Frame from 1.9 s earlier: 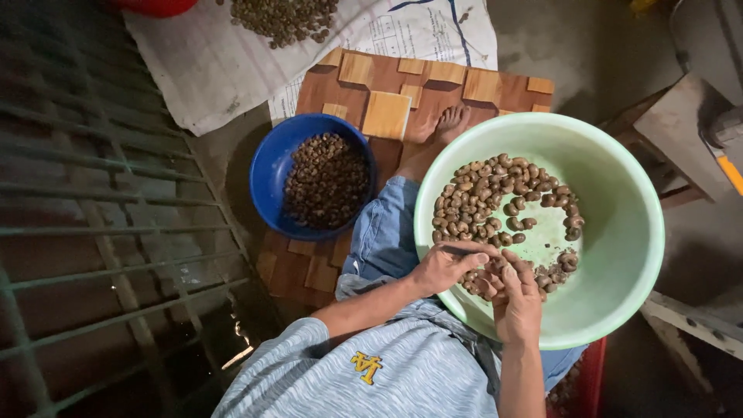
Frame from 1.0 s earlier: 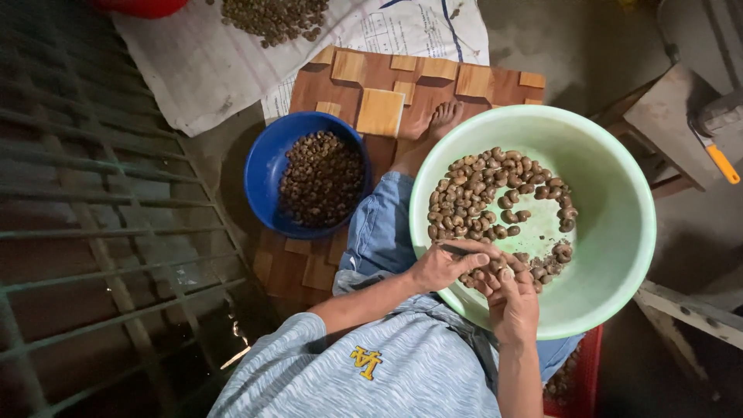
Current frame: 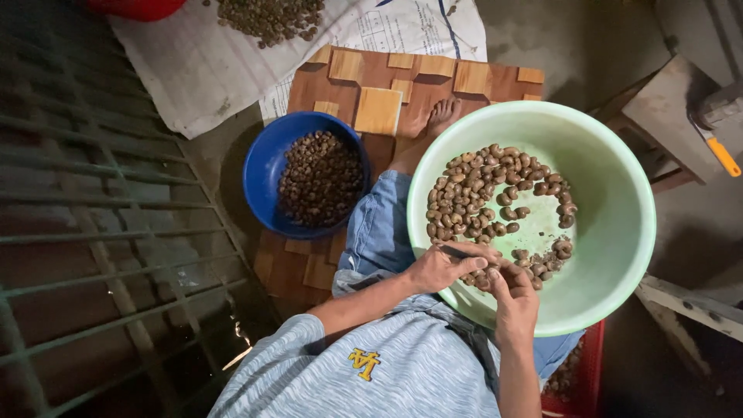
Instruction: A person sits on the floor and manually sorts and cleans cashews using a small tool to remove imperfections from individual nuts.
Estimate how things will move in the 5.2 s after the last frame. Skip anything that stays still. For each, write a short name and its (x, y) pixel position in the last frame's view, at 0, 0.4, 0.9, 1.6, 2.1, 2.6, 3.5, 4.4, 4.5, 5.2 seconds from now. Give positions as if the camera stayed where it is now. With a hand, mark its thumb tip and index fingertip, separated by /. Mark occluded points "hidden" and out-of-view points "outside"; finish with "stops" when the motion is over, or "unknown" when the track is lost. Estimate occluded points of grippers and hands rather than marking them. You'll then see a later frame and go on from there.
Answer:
right hand: (495, 275)/(498, 264) (489, 277)/(496, 263) (485, 279)/(497, 266) (486, 279)/(502, 270) (488, 281)/(501, 274) (493, 278)/(501, 267) (508, 276)/(509, 263) stops

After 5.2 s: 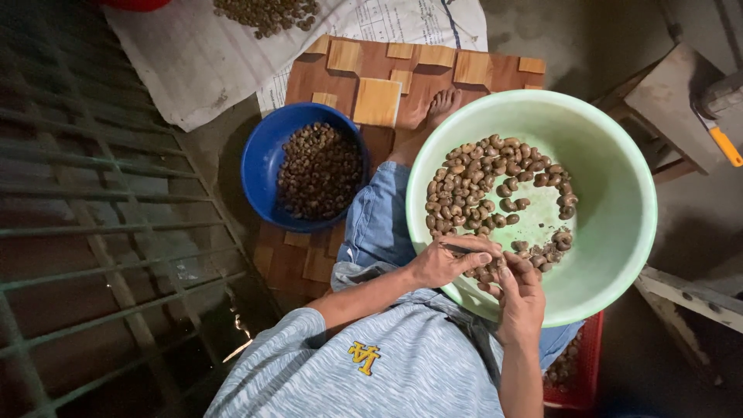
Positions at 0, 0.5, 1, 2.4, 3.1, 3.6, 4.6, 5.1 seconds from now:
small dark metal knife: (460, 248) (461, 249) (462, 250) (488, 250) (490, 248) (489, 246) (486, 248) (482, 249)
brown cashew nut: (498, 261) (499, 263) (500, 262) (519, 266) (523, 263) (523, 260) (519, 262) (516, 264)
left hand: (486, 262)/(497, 253) (486, 263)/(497, 257) (487, 264)/(498, 254) (503, 261)/(517, 256) (506, 258)/(519, 253) (506, 256)/(520, 251) (503, 260)/(516, 256) (502, 262)/(515, 256)
right hand: (506, 271)/(507, 254) (504, 271)/(504, 255) (506, 272)/(510, 255) (531, 268)/(536, 256) (532, 266)/(536, 254) (531, 267)/(536, 255) (526, 268)/(532, 256) (525, 268)/(526, 254)

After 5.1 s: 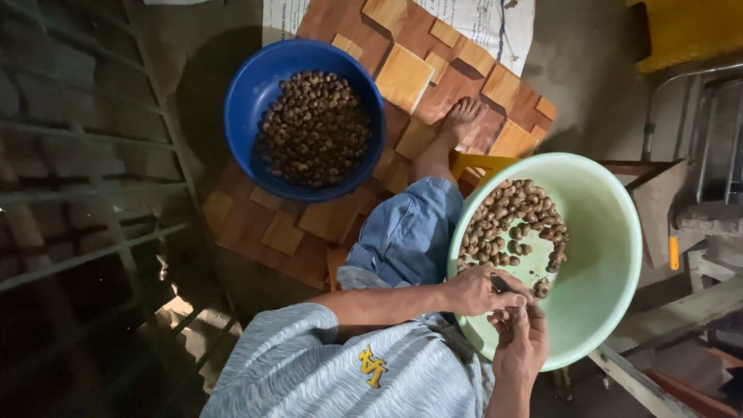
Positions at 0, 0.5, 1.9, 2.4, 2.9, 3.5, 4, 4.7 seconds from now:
small dark metal knife: (499, 284) (495, 282) (488, 275) (482, 267) (455, 243) (459, 238) (455, 235) (473, 242)
brown cashew nut: (520, 305) (516, 302) (511, 296) (504, 295) (572, 352) hidden hidden hidden
brown cashew nut: hidden hidden hidden hidden hidden hidden (505, 226) (498, 253)
left hand: (518, 303)/(528, 300) (516, 301)/(526, 299) (509, 293)/(518, 289) (504, 283)/(509, 281) (479, 257)/(482, 259) (480, 249)/(485, 249) (481, 246)/(486, 246) (499, 249)/(507, 246)
right hand: (522, 310)/(523, 297) (520, 308)/(521, 300) (510, 307)/(512, 296) (506, 307)/(510, 294) (576, 357)/(575, 355) (570, 375)/(576, 370) (497, 229)/(508, 227) (497, 259)/(493, 254)

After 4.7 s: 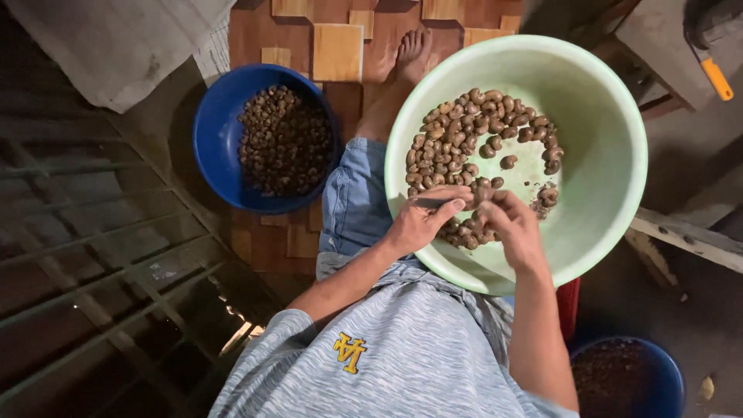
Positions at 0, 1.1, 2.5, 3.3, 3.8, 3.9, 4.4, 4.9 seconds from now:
brown cashew nut: (482, 195) (475, 215) (477, 215) (475, 216) (475, 217) (475, 217) (532, 227) hidden
left hand: (458, 199)/(470, 191) (464, 208)/(474, 197) (468, 207)/(477, 198) (466, 209)/(475, 202) (464, 207)/(477, 200) (463, 209)/(473, 201) (447, 209)/(455, 209) (449, 208)/(455, 203)
right hand: (481, 203)/(480, 197) (486, 220)/(478, 209) (483, 220)/(481, 213) (481, 221)/(487, 211) (478, 224)/(488, 211) (478, 225)/(488, 212) (527, 234)/(540, 221) (654, 351)/(666, 358)

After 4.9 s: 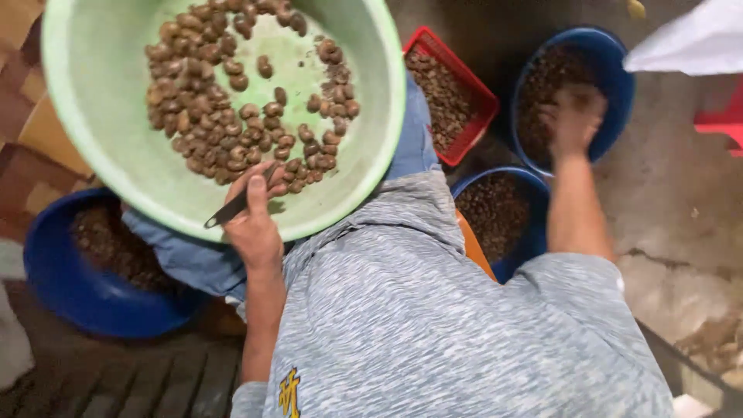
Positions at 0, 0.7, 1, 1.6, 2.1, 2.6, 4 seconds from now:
small dark metal knife: (236, 204) (217, 213) (224, 212) (217, 218) (244, 203) (237, 204) (234, 223)
brown cashew nut: hidden hidden (235, 71) (277, 142) (290, 171) (283, 162) hidden
left hand: (259, 181)/(263, 168) (238, 190)/(242, 172) (247, 188)/(252, 178) (227, 191)/(225, 168) (266, 185)/(269, 172) (262, 180)/(261, 164) (255, 198)/(262, 180)
right hand: (565, 92)/(580, 88) (281, 82)/(268, 59) (253, 86)/(227, 69) (271, 137)/(276, 130) (305, 160)/(292, 146) (302, 160)/(291, 151) outside

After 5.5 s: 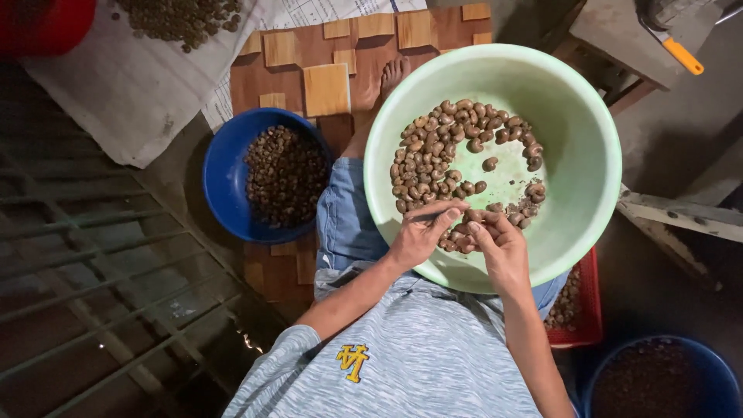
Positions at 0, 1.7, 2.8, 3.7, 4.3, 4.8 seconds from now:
small dark metal knife: (427, 217) (399, 226) (412, 212) (410, 211) (427, 215) (423, 217)
brown cashew nut: hidden hidden hidden (471, 188) (457, 215) (458, 216)
left hand: (454, 213)/(466, 205) (426, 220)/(434, 214) (435, 204)/(441, 198) (433, 204)/(442, 198) (454, 210)/(462, 203) (454, 211)/(464, 204)
right hand: (475, 226)/(473, 215) (450, 94)/(450, 91) (545, 199)/(556, 181) (468, 194)/(477, 182) (459, 223)/(461, 210) (463, 224)/(465, 214)

